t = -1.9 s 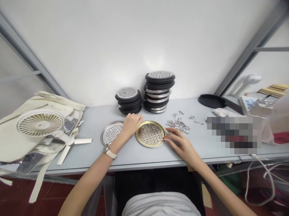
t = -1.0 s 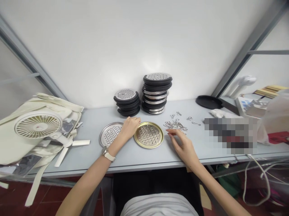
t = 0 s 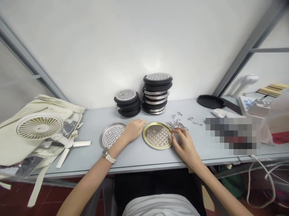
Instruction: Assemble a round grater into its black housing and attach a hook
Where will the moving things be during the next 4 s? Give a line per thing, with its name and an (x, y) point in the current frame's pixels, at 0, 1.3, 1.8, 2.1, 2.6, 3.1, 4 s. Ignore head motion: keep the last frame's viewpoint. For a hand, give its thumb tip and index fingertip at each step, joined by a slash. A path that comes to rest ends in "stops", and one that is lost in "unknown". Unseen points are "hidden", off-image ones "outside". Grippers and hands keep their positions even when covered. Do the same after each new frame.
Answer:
gold-rimmed round metal tray: (158, 136) (155, 135) (155, 135) (155, 135) (155, 135) (146, 139) hidden
silver perforated grater disc: (113, 136) (119, 134) (149, 130) (152, 131) (152, 132) (151, 133) (149, 135)
left hand: (143, 125)/(145, 127) (117, 148)/(120, 147) (129, 133)/(129, 135) (136, 133)/(136, 133) (140, 137)/(139, 137) (140, 137)/(137, 135) (142, 140)/(140, 135)
right hand: (173, 135)/(170, 132) (178, 131)/(174, 130) (169, 139)/(167, 135) (171, 134)/(165, 129) (168, 134)/(164, 127) (164, 135)/(162, 129) (161, 135)/(156, 132)

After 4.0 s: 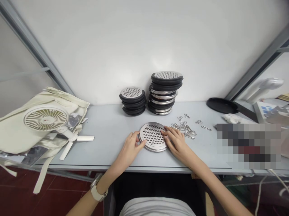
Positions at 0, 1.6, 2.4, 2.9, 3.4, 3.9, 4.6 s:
round black housing: (222, 105) (229, 98) (131, 144) (124, 135) (126, 136) (138, 138) (140, 140)
left hand: (145, 140)/(143, 135) (131, 138)/(137, 135) (122, 130)/(124, 130) (116, 129)/(113, 128) (116, 132)/(112, 131) (134, 137)/(128, 132) (137, 138)/(133, 131)
right hand: (166, 137)/(161, 133) (239, 84)/(252, 91) (144, 128)/(144, 125) (154, 129)/(164, 127) (156, 127)/(163, 124) (162, 123)/(166, 123) (159, 126)/(164, 127)

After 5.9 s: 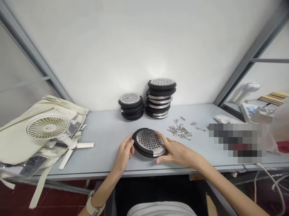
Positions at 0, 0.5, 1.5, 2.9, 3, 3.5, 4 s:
round black housing: (148, 143) (151, 137) (150, 144) stops
left hand: (134, 139)/(134, 134) (139, 142)/(133, 129) (149, 158)/(146, 143) (150, 158)/(148, 144) (150, 158)/(148, 144) (150, 158)/(148, 144) (149, 158)/(150, 146)
right hand: (156, 161)/(156, 132) (160, 141)/(170, 156) (189, 127)/(188, 130) (186, 132)/(185, 133) (187, 131)/(187, 132) (195, 127)/(195, 127) (176, 137)/(174, 137)

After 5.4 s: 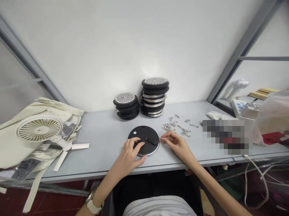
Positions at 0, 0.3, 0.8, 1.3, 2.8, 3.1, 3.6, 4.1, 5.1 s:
round black housing: (144, 141) (143, 141) (144, 141) (147, 142) (151, 149) stops
left hand: (144, 155)/(145, 144) (143, 155)/(145, 144) (146, 148)/(150, 144) (159, 142)/(159, 141) (162, 140)/(163, 136) stops
right hand: (163, 139)/(163, 139) (164, 139)/(164, 137) (165, 139)/(164, 140) (165, 137)/(161, 136) (164, 137)/(165, 139) (164, 136)/(165, 140) (164, 137)/(167, 141) (164, 137)/(167, 144) (164, 138)/(165, 145)

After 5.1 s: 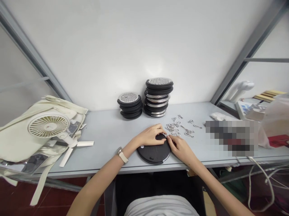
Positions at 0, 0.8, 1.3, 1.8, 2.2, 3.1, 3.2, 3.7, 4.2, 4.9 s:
left hand: (164, 140)/(168, 135) (164, 140)/(167, 137) (163, 139)/(165, 134) (163, 140)/(160, 138) (163, 140)/(161, 137) (163, 141)/(162, 138) (163, 140)/(163, 138) stops

